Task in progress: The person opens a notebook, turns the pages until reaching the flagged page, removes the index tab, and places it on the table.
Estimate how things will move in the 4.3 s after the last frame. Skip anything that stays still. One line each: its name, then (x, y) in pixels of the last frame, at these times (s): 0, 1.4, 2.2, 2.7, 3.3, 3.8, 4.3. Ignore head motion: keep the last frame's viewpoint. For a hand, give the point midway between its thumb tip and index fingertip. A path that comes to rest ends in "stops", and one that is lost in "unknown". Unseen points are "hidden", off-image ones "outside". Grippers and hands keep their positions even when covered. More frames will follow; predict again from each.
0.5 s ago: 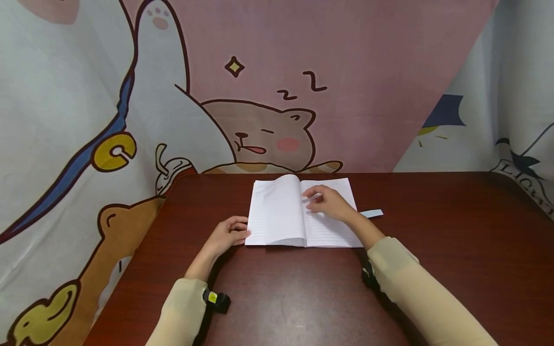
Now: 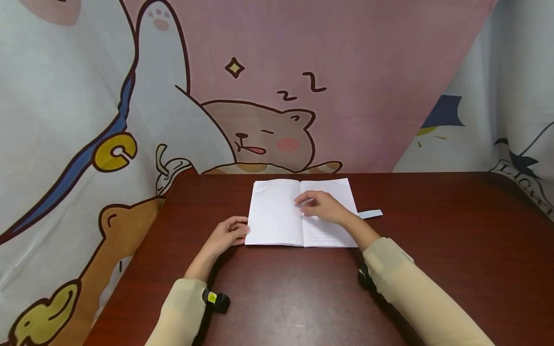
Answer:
right hand: (304, 207) (310, 195) (320, 185) (328, 180) (338, 179) (343, 179) (347, 183)

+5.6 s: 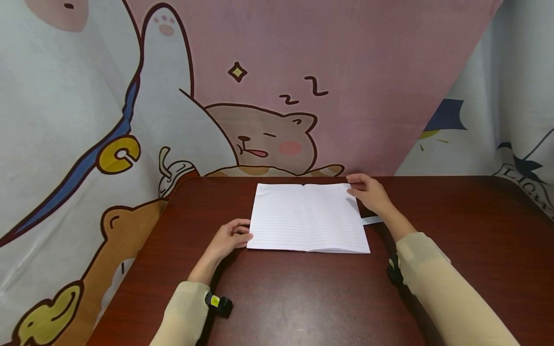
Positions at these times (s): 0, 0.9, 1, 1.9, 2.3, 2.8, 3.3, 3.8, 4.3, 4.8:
right hand: (355, 184) (357, 184) (357, 185) (349, 189) (347, 191) (342, 196) (337, 200) (337, 200) (332, 199) (329, 199)

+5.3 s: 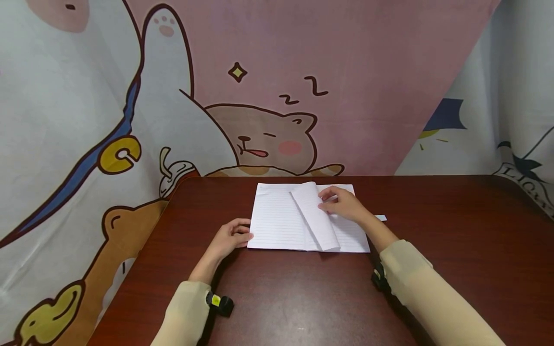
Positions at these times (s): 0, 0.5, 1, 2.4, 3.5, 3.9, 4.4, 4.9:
right hand: (326, 202) (322, 203) (318, 203) (305, 207) (303, 209) (306, 206) (313, 201) (327, 192)

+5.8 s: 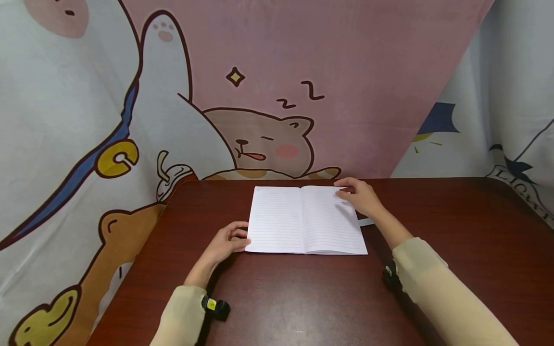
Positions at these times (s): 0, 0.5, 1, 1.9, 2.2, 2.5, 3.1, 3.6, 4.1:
right hand: (343, 189) (349, 189) (353, 191) (352, 191) (351, 190) (349, 192) (334, 198) (326, 196) (321, 190)

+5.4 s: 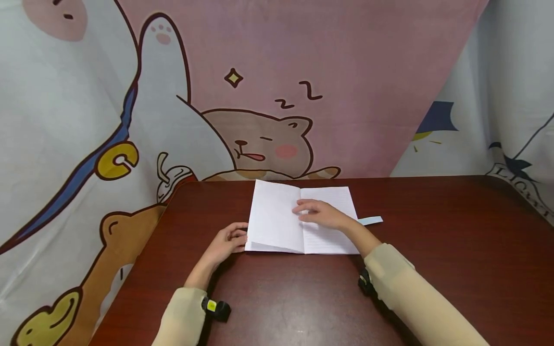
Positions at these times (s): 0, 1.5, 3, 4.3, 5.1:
right hand: (303, 215) (344, 189) (353, 196) (356, 201) (352, 194)

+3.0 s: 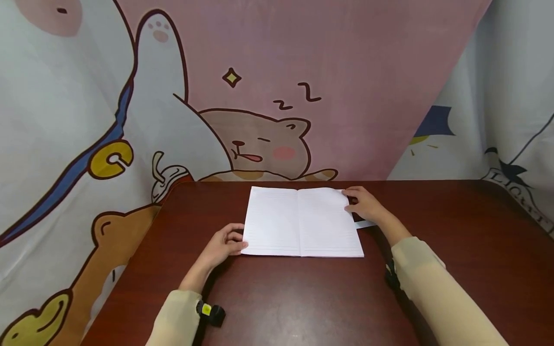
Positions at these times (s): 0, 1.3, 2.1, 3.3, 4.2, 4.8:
left hand: (253, 236) (253, 235) (253, 236) (253, 235) (252, 235) (242, 227)
right hand: (351, 199) (353, 203) (349, 197) (330, 207) (302, 212) (294, 219)

